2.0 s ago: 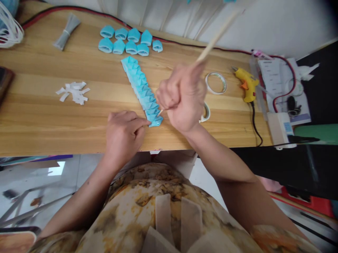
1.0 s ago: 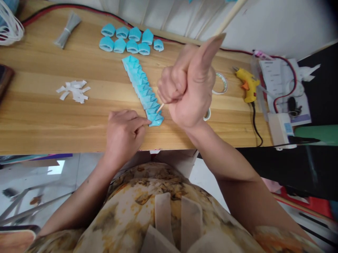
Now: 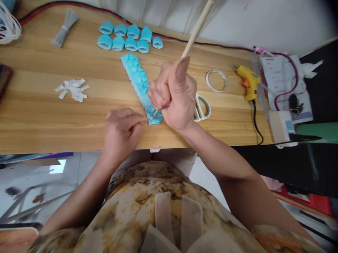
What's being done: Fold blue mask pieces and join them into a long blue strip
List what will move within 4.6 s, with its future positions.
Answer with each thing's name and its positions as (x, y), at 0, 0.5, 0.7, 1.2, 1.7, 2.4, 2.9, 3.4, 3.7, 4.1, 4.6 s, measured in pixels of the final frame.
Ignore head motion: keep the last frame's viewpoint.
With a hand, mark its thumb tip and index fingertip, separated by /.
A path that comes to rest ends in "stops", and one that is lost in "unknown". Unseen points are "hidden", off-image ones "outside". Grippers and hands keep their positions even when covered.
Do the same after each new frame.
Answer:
thin wooden stick: (185, 53) (202, 57) (208, 53) (230, 33) (202, 59) (239, 28) (246, 19) (194, 57) (208, 64) (210, 73) (219, 71)
right hand: (178, 42)/(168, 102) (193, 38)/(176, 105) (185, 27)/(187, 103) (194, 20)/(188, 101) (211, 38)/(174, 102) outside/(205, 86) (196, 19)/(193, 92) (197, 39)/(176, 99) (223, 31)/(188, 96) (222, 46)/(189, 106) (230, 49)/(189, 115)

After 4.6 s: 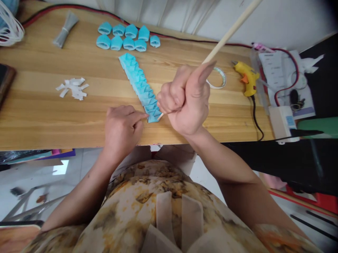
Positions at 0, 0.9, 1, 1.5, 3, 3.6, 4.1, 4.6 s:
left hand: (137, 118)/(148, 121) (139, 119)/(149, 126) (139, 119)/(149, 125) (139, 119)/(149, 126) (137, 118)/(148, 122) (136, 118)/(149, 120) (138, 115)/(143, 112) (141, 113)/(141, 121)
right hand: (214, 35)/(183, 107) (208, 51)/(181, 111) (206, 54)/(178, 110) (217, 34)/(183, 101) (179, 36)/(163, 96) unknown

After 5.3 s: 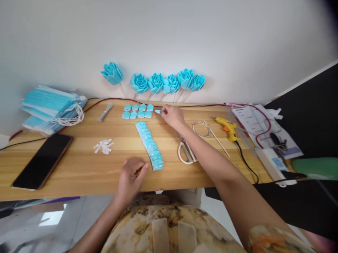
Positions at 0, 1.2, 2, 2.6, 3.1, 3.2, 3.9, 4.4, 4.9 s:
folded blue mask petal: (158, 111) (164, 132) (165, 135) (162, 131) (163, 127) (163, 127) (163, 128) stops
left hand: (147, 163)/(143, 175) (162, 131)/(162, 126) (162, 134)/(160, 139) (159, 129)/(156, 134) (160, 132)/(163, 133) (159, 132)/(162, 133) (159, 134)/(161, 137) (160, 135)/(161, 139) (163, 130)/(158, 133)
right hand: (162, 112)/(160, 113) (167, 132)/(162, 125) (168, 131)/(166, 134) (167, 133)/(167, 136) (167, 131)/(166, 133) (166, 132)/(165, 133) (165, 135)/(163, 136) (165, 135)/(164, 137) (166, 133)/(166, 135)

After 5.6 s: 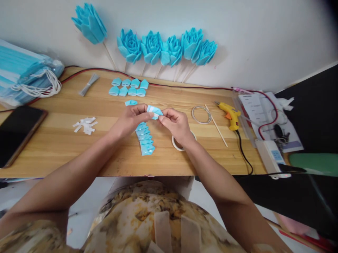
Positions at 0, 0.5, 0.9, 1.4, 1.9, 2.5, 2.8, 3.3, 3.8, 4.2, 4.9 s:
folded blue mask petal: (155, 112) (156, 108) (157, 107) (159, 109) (159, 110) (162, 103) (158, 105) (156, 106) (157, 106) (157, 115) (153, 117)
left hand: (156, 114)/(151, 119) (148, 103)/(145, 110) (153, 115)/(156, 114) (152, 116)/(154, 119) (152, 116)/(154, 120) (113, 104)/(116, 108) (84, 115)/(77, 125) (102, 114)/(104, 109) (156, 107)/(150, 115) (155, 114)/(150, 119) (151, 111)/(146, 116)
right hand: (158, 117)/(159, 122) (162, 113)/(162, 118) (161, 115)/(160, 118) (161, 117)/(160, 121) (160, 118)/(160, 121) (168, 108)/(168, 112) (164, 110)/(164, 114) (162, 112)/(163, 116) (164, 111)/(162, 115) (159, 115)/(158, 117) (158, 115)/(158, 118)

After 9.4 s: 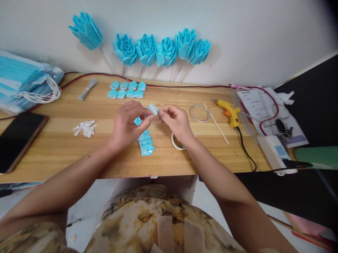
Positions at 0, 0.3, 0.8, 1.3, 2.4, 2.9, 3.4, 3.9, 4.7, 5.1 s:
folded blue mask petal: (153, 110) (153, 110) (154, 112) (154, 114) (153, 110) (151, 112) (148, 114) (148, 113) (145, 121) (145, 115)
left hand: (152, 114)/(149, 119) (152, 114)/(152, 117) (152, 114)/(153, 116) (150, 115)/(152, 120) (122, 95)/(124, 99) (149, 120)/(145, 116) (104, 109)/(105, 111) (78, 126)/(81, 125) (140, 119)/(138, 122) (142, 116)/(137, 119)
right hand: (158, 112)/(159, 116) (156, 114)/(156, 118) (157, 116)/(155, 119) (156, 117)/(155, 120) (160, 112)/(160, 115) (156, 116)/(156, 118) (156, 117)/(156, 119) (156, 116)/(156, 118) (152, 120)/(152, 123) (149, 122)/(151, 121)

